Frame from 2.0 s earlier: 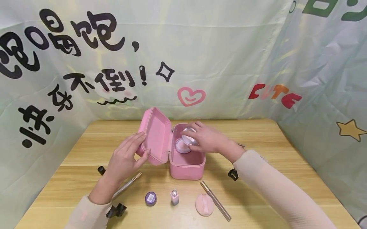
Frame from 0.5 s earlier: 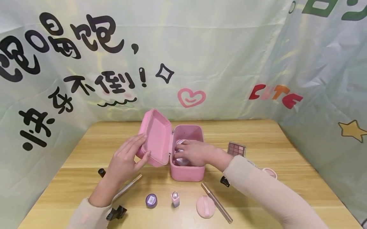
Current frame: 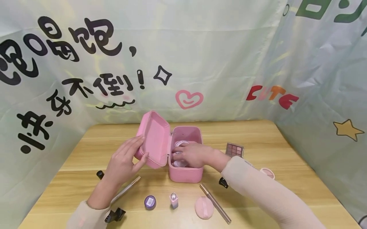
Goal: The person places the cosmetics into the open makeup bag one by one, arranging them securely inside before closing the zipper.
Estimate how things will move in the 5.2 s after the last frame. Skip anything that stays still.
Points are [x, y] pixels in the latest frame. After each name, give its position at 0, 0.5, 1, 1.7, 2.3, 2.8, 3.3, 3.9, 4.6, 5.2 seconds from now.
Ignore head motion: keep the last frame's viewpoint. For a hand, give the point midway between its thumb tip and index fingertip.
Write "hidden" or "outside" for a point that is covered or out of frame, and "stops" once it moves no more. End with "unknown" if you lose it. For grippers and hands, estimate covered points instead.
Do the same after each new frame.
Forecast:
right hand: [179, 163] [182, 157] [184, 152] [192, 147] [199, 148] [206, 151] [218, 149] [231, 148] [234, 148] [232, 152]

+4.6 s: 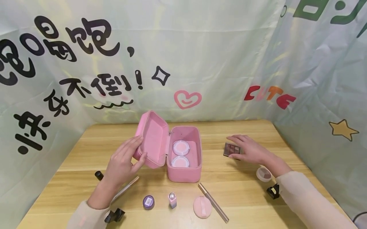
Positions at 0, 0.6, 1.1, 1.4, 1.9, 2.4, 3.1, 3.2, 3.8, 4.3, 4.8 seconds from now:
square eyeshadow palette: [232, 151] [231, 151] [231, 151] [230, 151] [230, 151] [229, 148] [225, 144] [223, 143] [213, 142] [206, 141] [197, 140]
right hand: [232, 148] [230, 151] [229, 152] [228, 152] [228, 151] [227, 149] [223, 146] [221, 145] [212, 144] [203, 142] [195, 142]

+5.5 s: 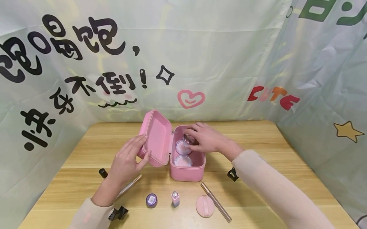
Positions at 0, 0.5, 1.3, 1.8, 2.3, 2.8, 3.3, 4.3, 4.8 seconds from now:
square eyeshadow palette: [191, 139] [188, 141] [182, 144] stops
right hand: [188, 140] [185, 143] [182, 147] [182, 145] [185, 143] [188, 143] [190, 146] [205, 152] [215, 157]

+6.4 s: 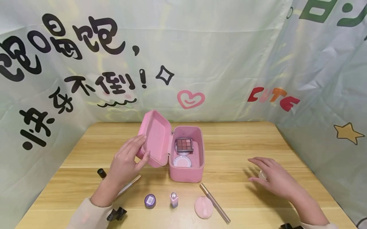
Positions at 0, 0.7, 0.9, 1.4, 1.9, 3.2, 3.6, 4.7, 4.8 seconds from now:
small round white and pink cosmetic pot: [264, 175] [264, 175] [264, 175] [265, 175] [266, 175] [263, 175] [259, 172] [237, 164] [235, 162]
right hand: [253, 171] [260, 172] [262, 173] [265, 174] [265, 176] [261, 175] [258, 172] [236, 165] [234, 164]

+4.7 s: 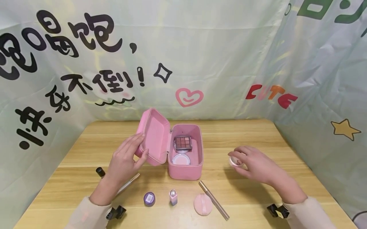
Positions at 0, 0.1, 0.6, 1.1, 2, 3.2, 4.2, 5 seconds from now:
small round white and pink cosmetic pot: [236, 161] [233, 160] [222, 152] [207, 149] [192, 146] [192, 153] stops
right hand: [235, 162] [232, 161] [220, 154] [206, 150] [191, 148] [191, 153] [192, 159] [190, 151]

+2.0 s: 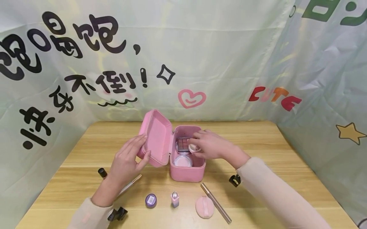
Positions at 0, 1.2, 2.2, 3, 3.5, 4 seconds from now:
small round white and pink cosmetic pot: [195, 148] [194, 155] stops
right hand: [194, 150] [193, 155] [194, 161] [193, 153] [194, 151] [201, 151]

